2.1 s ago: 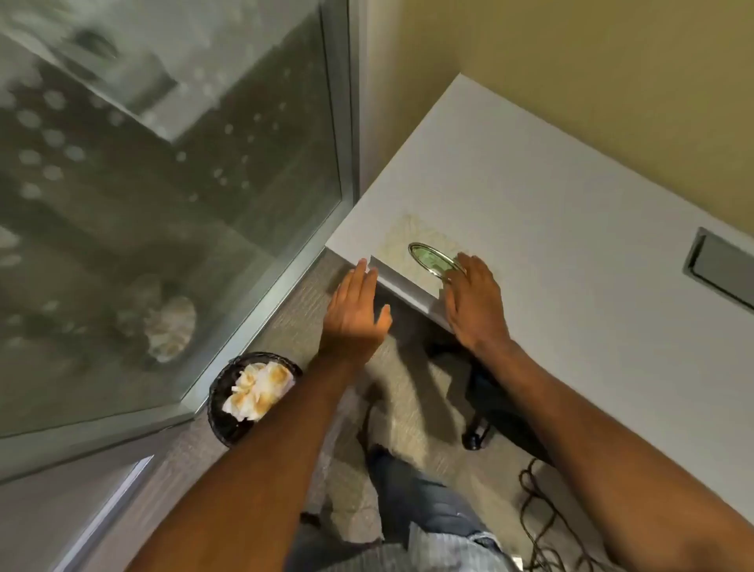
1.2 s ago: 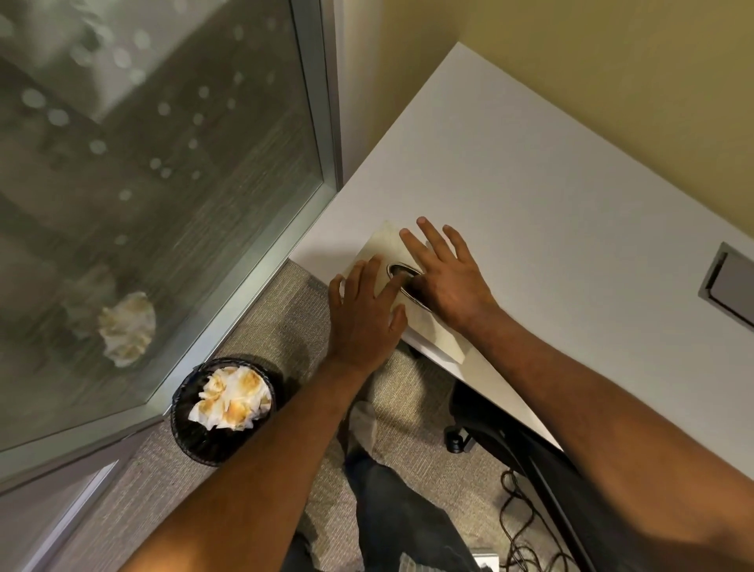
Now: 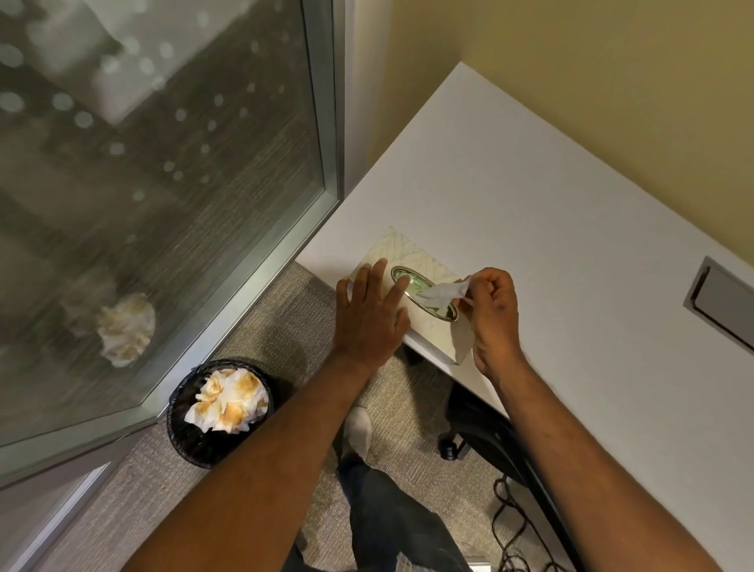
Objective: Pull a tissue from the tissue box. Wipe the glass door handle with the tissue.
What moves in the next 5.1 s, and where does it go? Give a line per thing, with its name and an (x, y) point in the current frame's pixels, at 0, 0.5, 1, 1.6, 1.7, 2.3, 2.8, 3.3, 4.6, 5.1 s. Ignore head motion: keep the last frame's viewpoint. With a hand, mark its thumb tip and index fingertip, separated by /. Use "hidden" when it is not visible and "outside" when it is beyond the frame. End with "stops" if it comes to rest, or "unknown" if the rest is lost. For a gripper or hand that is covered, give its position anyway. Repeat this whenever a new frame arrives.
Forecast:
white paper tissue: (445, 292) (444, 319) (304, 410) outside outside outside hidden outside outside outside
left hand: (398, 310)/(397, 278) (404, 307)/(402, 292) (274, 407)/(286, 410) outside outside unknown
right hand: (474, 286)/(472, 280) (470, 300)/(462, 299) (297, 385)/(296, 378) outside outside unknown

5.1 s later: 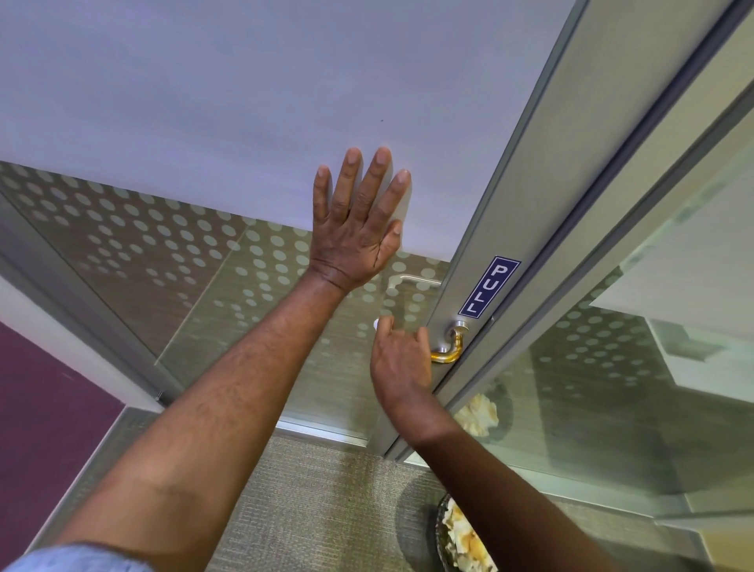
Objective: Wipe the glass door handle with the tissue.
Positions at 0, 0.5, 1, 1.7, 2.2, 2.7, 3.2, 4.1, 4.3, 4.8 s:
white paper tissue: (377, 324) (375, 324) (375, 320) (376, 334) (394, 343) (414, 355) (387, 331) (388, 341) (386, 338) (451, 350)
right hand: (387, 345)/(390, 319) (384, 334)/(389, 322) (384, 342)/(385, 332) (397, 356)/(394, 322) (382, 342)/(412, 364) (438, 365)/(426, 347) (372, 334)/(401, 359) (375, 345)/(411, 351) (384, 348)/(406, 348) (443, 369)/(445, 342)

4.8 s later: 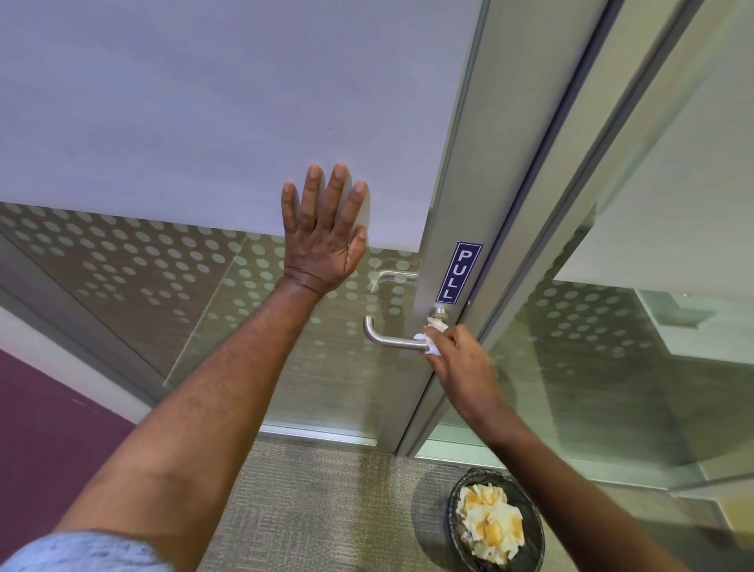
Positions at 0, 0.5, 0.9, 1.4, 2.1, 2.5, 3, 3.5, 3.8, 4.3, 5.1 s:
white paper tissue: (432, 336) (425, 336) (422, 334) (431, 339) (429, 336) (420, 335) (432, 338) (428, 330) (426, 330) (376, 347) (392, 354)
right hand: (427, 355)/(426, 330) (434, 329)/(423, 330) (455, 327)/(429, 324) (433, 328)/(435, 333) (435, 325)/(429, 327) (428, 321)/(421, 323) (436, 322)/(435, 331) (423, 351)/(437, 319) (426, 355)/(417, 329) (378, 342)/(389, 342) (421, 355)/(397, 318)

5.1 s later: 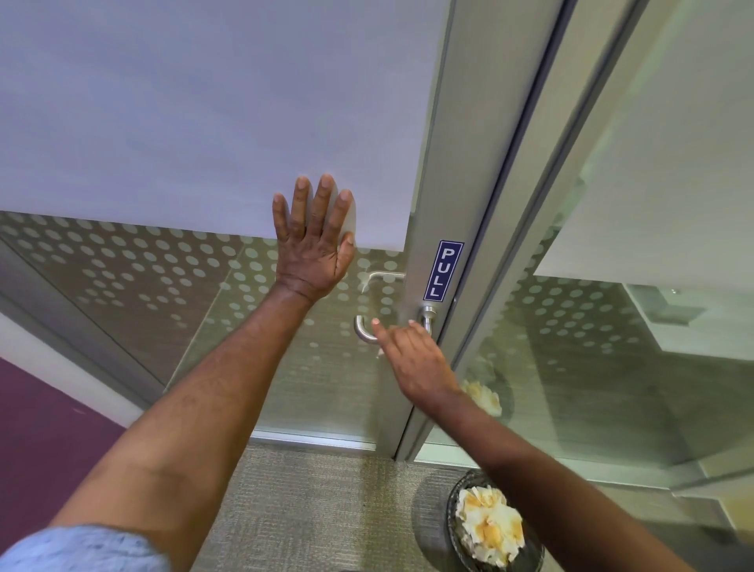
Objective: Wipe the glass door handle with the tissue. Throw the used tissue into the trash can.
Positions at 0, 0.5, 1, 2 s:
white paper tissue: (382, 351) (411, 328) (471, 372) (561, 514)
left hand: (346, 230)/(337, 184) (349, 235)/(333, 185) (361, 247)/(339, 200) (503, 499)/(497, 469)
right hand: (410, 352)/(386, 316) (413, 353)/(405, 319) (481, 383)/(475, 368) (573, 525)/(570, 521)

